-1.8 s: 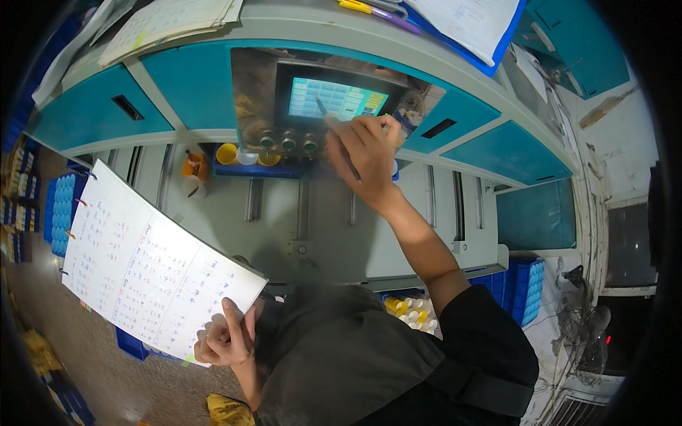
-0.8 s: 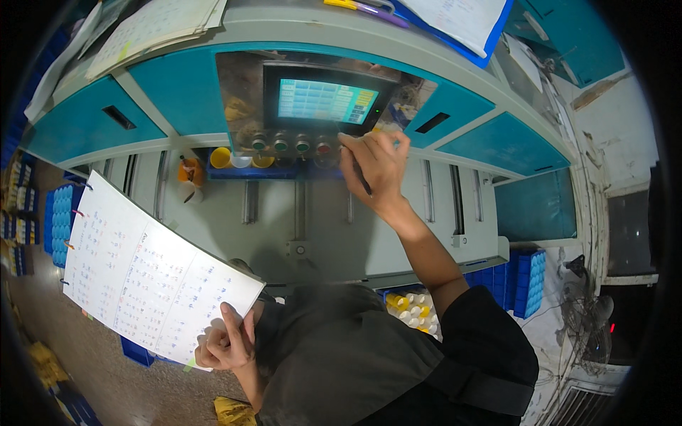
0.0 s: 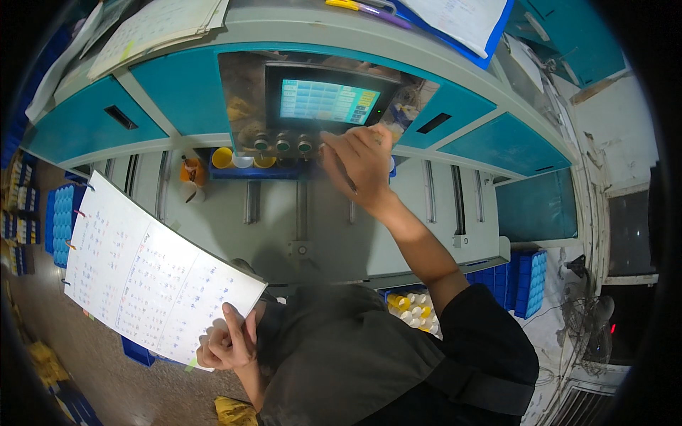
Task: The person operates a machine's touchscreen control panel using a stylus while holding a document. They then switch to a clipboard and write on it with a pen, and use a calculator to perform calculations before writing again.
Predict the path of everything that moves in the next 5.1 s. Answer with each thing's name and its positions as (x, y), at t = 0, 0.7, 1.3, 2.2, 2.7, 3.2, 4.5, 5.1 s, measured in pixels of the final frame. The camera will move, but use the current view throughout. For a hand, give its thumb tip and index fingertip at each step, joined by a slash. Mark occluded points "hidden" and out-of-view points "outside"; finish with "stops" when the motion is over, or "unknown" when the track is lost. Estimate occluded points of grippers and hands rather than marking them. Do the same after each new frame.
ring-bound handwritten document: (158, 277) (158, 278) (161, 286) (166, 282) (78, 245) (88, 141) (188, 21) (188, 21)
thin black stylus: (340, 166) (391, 162) (356, 195) (290, 257) hidden hidden hidden hidden
blue clipboard with paper: (460, 21) (460, 21) (460, 21) (460, 21) (460, 21) (460, 21) outside (197, 319)
purple and yellow pen: (367, 11) (367, 11) (367, 11) (367, 11) (367, 11) (367, 11) (542, 55) (307, 274)
left hand: (252, 311)/(222, 306) (250, 311)/(221, 307) (276, 342)/(244, 336) (237, 324)/(213, 307) (190, 327)/(148, 290) (155, 243)/(135, 219) (159, 176)/(173, 161) (172, 360)/(164, 338)
right hand: (330, 149)/(326, 134) (384, 141)/(383, 126) (248, 295)/(234, 275) (267, 260)/(247, 237) unknown

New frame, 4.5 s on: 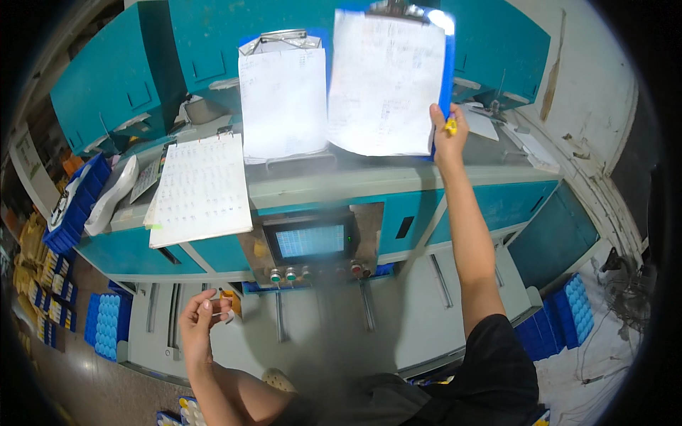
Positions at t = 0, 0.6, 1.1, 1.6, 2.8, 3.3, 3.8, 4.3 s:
blue clipboard with paper: (389, 85) (227, 394) (227, 403) (224, 397) stops
purple and yellow pen: (451, 126) (310, 361) (239, 369) (244, 359) (240, 367) (241, 378) (240, 376) (240, 370)
left hand: (207, 297)/(214, 289) (209, 420)/(205, 410) (226, 417)/(216, 412) (225, 412)/(215, 407) stops
right hand: (431, 105)/(436, 106) (286, 362)/(285, 353) (217, 385)/(218, 377) (222, 376)/(227, 370) (247, 372)/(229, 372) (241, 378)/(226, 379) (242, 378)/(226, 380) (242, 374)/(225, 374)

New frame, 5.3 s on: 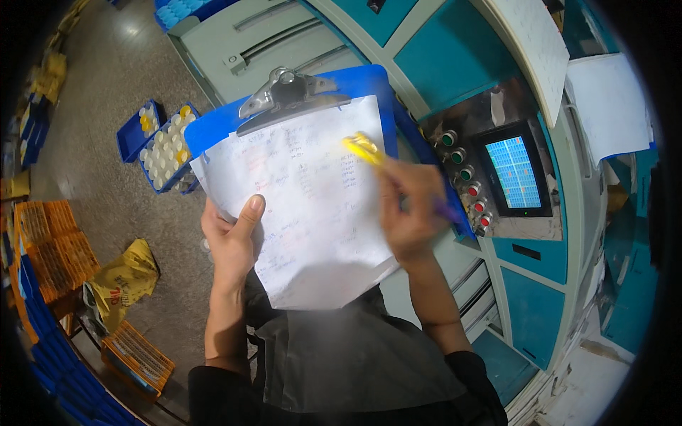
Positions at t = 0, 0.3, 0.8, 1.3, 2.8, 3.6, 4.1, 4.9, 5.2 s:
blue clipboard with paper: (296, 192) (302, 194) (303, 192) (300, 191) (300, 189) (302, 191) (299, 193) (299, 162) (288, 166)
purple and yellow pen: (400, 179) (418, 218) (387, 181) (381, 183) (392, 184) (406, 157) (407, 189) (422, 174) (408, 171)
left hand: (259, 197)/(240, 172) (265, 201)/(247, 175) (264, 197)/(246, 171) (263, 198)/(243, 171) (263, 200)/(246, 173) (261, 200)/(247, 174) (259, 200)/(243, 173) (238, 160)/(229, 141) (237, 159)/(224, 138)
right hand: (381, 172)/(386, 163) (378, 206)/(371, 142) (331, 160)/(337, 162) (317, 160)/(341, 163) (330, 156)/(351, 159) (403, 127)/(414, 107) (361, 185)/(372, 166) (386, 170)/(410, 145) (378, 173)/(395, 148)

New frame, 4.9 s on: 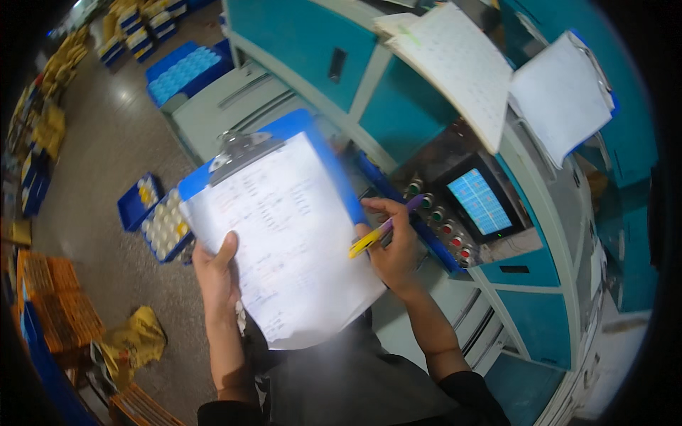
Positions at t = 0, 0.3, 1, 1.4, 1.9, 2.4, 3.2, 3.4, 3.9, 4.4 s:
blue clipboard with paper: (282, 232) (274, 236) (284, 255) stops
purple and yellow pen: (386, 227) (375, 227) (352, 219) (356, 229) (357, 221) (353, 233) (354, 236) (351, 236) (352, 237) (341, 248)
left hand: (233, 235)/(225, 218) (233, 234)/(220, 216) (261, 261)/(242, 245) stops
right hand: (355, 229)/(371, 205) (349, 233)/(361, 208) (321, 222)/(324, 214) (328, 233)/(325, 228) (325, 231)/(323, 225) (323, 234)/(326, 226) (322, 236)/(327, 229) (320, 235)/(325, 228) (320, 236)/(324, 228) (315, 247)/(310, 238)

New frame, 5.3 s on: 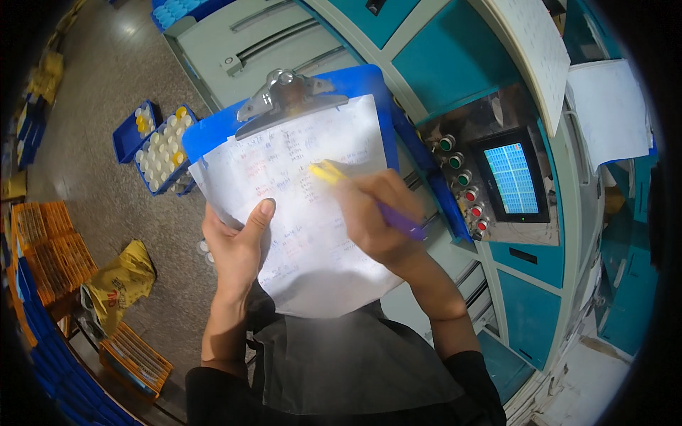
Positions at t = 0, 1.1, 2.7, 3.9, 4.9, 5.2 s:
blue clipboard with paper: (292, 194) (296, 180) (284, 157) (231, 167) stops
purple and yellow pen: (369, 201) (543, 170) hidden (375, 262) (398, 261) (372, 270)
left hand: (269, 203)/(244, 175) (248, 192)/(226, 164) (233, 190)/(231, 170) (208, 214)/(211, 193) (212, 216)/(215, 196) (211, 218)/(214, 198)
right hand: (332, 192)/(338, 185) (520, 128)/(555, 139) unknown

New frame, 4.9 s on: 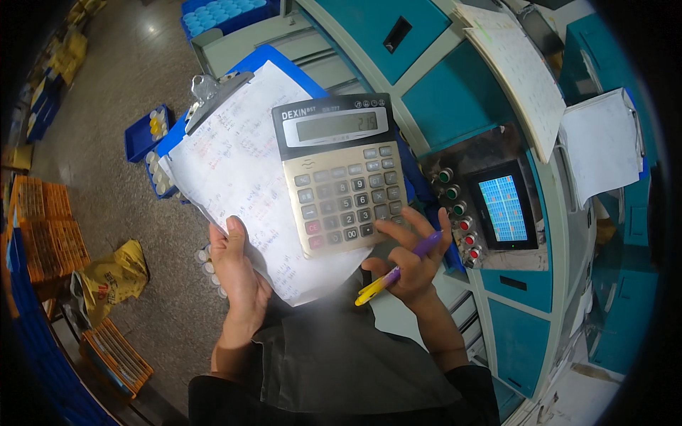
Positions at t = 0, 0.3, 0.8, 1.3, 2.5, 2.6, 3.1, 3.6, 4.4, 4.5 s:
blue clipboard with paper: (254, 176) (252, 175) (244, 174) (251, 172) (295, 179) (293, 175) (301, 192) (301, 183) (299, 171) (297, 173)
purple and yellow pen: (396, 272) (374, 277) (372, 251) (408, 271) (542, 262) (576, 222) (410, 179) (369, 192) stops
desktop calculator: (341, 176) (340, 178) (337, 177) (331, 179) (523, 134) (557, 104) (537, 75) stops
left hand: (231, 217)/(234, 201) (230, 219)/(233, 202) (226, 221)/(228, 204) (224, 221)/(229, 206) (254, 219)/(241, 194) (258, 216)/(243, 192) (285, 227)/(263, 201) stops
right hand: (359, 259)/(393, 259) (333, 275)/(360, 260) (325, 256)/(359, 243) (382, 253)/(410, 252) (547, 226)/(548, 201) (579, 186)/(576, 169) (388, 191)/(413, 144) (343, 187)/(340, 170) (342, 188)/(345, 169) (344, 186)/(346, 167)

